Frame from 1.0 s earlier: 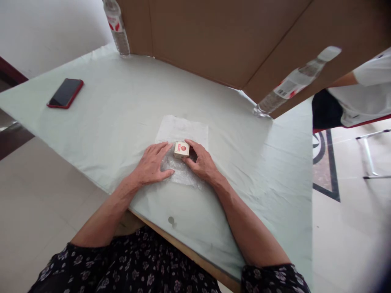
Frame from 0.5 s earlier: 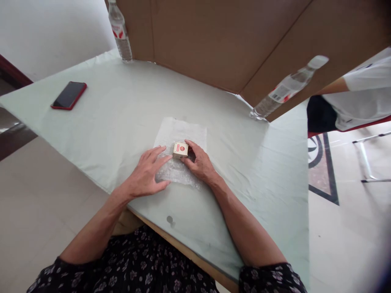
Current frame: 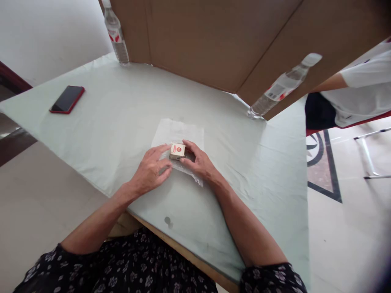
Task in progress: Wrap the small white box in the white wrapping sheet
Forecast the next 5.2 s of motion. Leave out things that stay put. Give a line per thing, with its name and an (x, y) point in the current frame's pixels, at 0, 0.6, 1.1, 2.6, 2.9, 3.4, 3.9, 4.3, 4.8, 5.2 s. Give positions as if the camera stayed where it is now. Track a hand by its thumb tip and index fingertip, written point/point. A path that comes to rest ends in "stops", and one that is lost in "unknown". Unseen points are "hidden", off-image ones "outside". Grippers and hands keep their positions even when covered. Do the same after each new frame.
small white box with red print: (177, 151) (179, 150) (178, 156) hidden hidden hidden hidden (182, 160) (186, 161) hidden
white bubble wrap sheet: (178, 148) (180, 142) (180, 146) (177, 149) (177, 149) (181, 146) (183, 147) (188, 149) stops
left hand: (168, 165)/(170, 167) (175, 149)/(172, 151) (178, 153)/(173, 156) (155, 153)/(151, 147) (159, 156)/(153, 151) (164, 157)/(162, 156) (172, 152)/(168, 151) (175, 158)/(178, 158) (178, 160)/(183, 159) (179, 160)/(182, 160)
right hand: (181, 158)/(180, 140) (185, 151)/(187, 149) (185, 155)/(189, 157) (175, 163)/(170, 159) (174, 162)/(170, 158) (174, 161)/(172, 159) (174, 167)/(174, 162) (196, 158)/(191, 156) (196, 156)/(204, 147) (190, 154)/(199, 138)

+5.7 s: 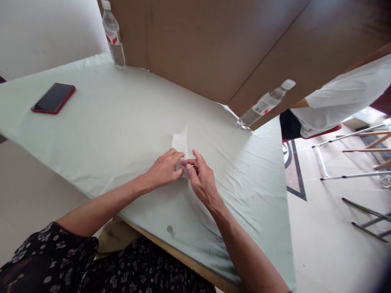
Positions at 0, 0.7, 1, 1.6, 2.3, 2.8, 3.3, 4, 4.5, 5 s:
white bubble wrap sheet: (181, 151) (182, 153) (181, 154) (182, 156) (182, 155) (184, 165) (178, 175) (180, 164) stops
left hand: (179, 168)/(185, 161) (175, 161)/(180, 156) (182, 165)/(181, 165) (181, 165)/(188, 160) (180, 165)/(186, 160) (179, 165)/(179, 150) (172, 179)/(180, 167) (177, 159)/(173, 159) (177, 161)/(177, 162) (179, 162)/(177, 164)
right hand: (188, 165)/(189, 149) (183, 173)/(183, 153) (193, 170)/(187, 149) (188, 154)/(183, 142) (180, 142)/(181, 143) (183, 161)/(179, 162) (183, 183)/(178, 171) (190, 155)/(188, 148) (186, 158)/(179, 158) (180, 165)/(177, 156)

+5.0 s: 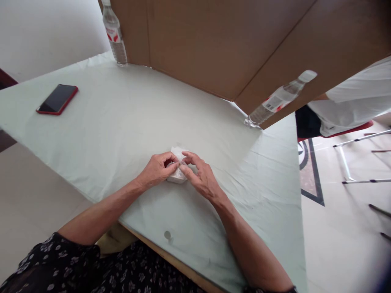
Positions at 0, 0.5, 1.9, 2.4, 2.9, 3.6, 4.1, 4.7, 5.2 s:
small white box with red print: (177, 173) (179, 166) (180, 164) (180, 164) (179, 165) (175, 163) (180, 161) (180, 159) (180, 158)
white bubble wrap sheet: (177, 166) (179, 164) (180, 162) (179, 162) (179, 163) (175, 163) (180, 161) stops
left hand: (178, 164)/(176, 166) (178, 161)/(177, 154) (180, 163)/(175, 161) (179, 163)/(175, 159) (179, 162)/(174, 153) (177, 160)/(178, 159) (176, 159)/(176, 151) (176, 163)/(183, 155) (175, 163)/(174, 142)
right hand: (178, 167)/(177, 157) (178, 159)/(179, 168) (180, 148)/(182, 148) (180, 148)/(182, 148) (181, 150)/(181, 150) (185, 166)/(177, 168) (178, 168)/(179, 146) (178, 164)/(182, 148) (190, 159)/(188, 152)

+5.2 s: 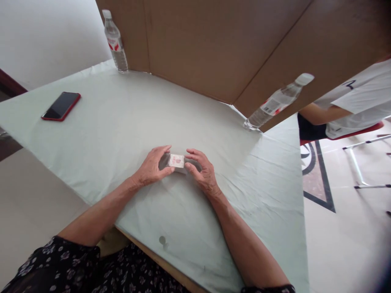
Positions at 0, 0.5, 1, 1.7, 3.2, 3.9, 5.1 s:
small white box with red print: (177, 162) (175, 162) (181, 173) (176, 173) (176, 173) (181, 163) (228, 170)
white bubble wrap sheet: (177, 163) (175, 161) (180, 166) (175, 160) (182, 152) (181, 160) (176, 163)
left hand: (172, 167)/(171, 146) (173, 169)/(175, 148) (176, 171)/(174, 143) (173, 151)/(169, 158) (165, 156)/(169, 145) (169, 166)/(174, 163) (170, 186)/(171, 156)
right hand: (186, 163)/(184, 156) (180, 154)/(178, 157) (187, 139)/(184, 144) (183, 142)/(187, 144) (197, 150)/(198, 145) (181, 197)/(175, 194) (178, 175)/(182, 155)

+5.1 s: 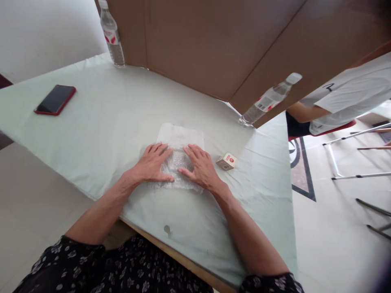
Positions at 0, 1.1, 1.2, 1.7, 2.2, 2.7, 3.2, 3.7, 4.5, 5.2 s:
small white box with red print: (227, 162) (222, 157) (205, 153) (179, 156) (178, 156) (180, 155) (181, 155) (181, 161) hidden hidden
white bubble wrap sheet: (178, 157) (179, 157) (179, 157) (179, 157) (179, 157) (181, 147) (181, 145) (181, 150) stops
left hand: (172, 179)/(172, 151) (174, 172)/(174, 146) (174, 173)/(174, 145) (172, 174)/(173, 146) (163, 183)/(170, 162) (170, 159)/(171, 161) (176, 155)/(173, 155) (179, 156)/(174, 159) (165, 157)/(164, 147) (163, 157)/(156, 158)
right hand: (180, 169)/(183, 150) (217, 160)/(221, 151) (202, 158)/(205, 146) (181, 163)/(181, 149) (181, 164)/(181, 147) (193, 159)/(188, 147) (188, 152)/(192, 155) (188, 156)/(193, 158) (177, 165)/(174, 162) (174, 165)/(173, 161)

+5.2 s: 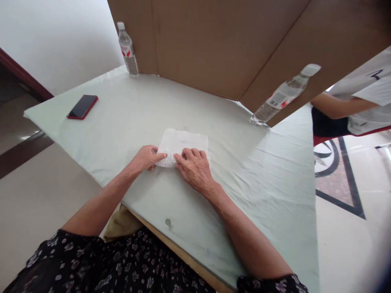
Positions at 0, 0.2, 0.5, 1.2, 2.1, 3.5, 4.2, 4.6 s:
white bubble wrap sheet: (183, 149) (183, 148) (184, 148) (190, 150) (194, 153) (185, 146) (186, 151) (186, 152)
left hand: (167, 155)/(161, 156) (168, 156)/(160, 157) (172, 158)/(168, 158) (175, 152)/(177, 153) (181, 161)/(186, 157) (183, 160)/(187, 148) (183, 160)/(186, 155) (183, 160)/(187, 153)
right hand: (178, 163)/(176, 159) (177, 162)/(176, 159) (177, 163)/(176, 159) (180, 165)/(181, 163) (202, 161)/(214, 153) (190, 165)/(184, 144) (194, 146)/(196, 144) (182, 142)/(188, 143)

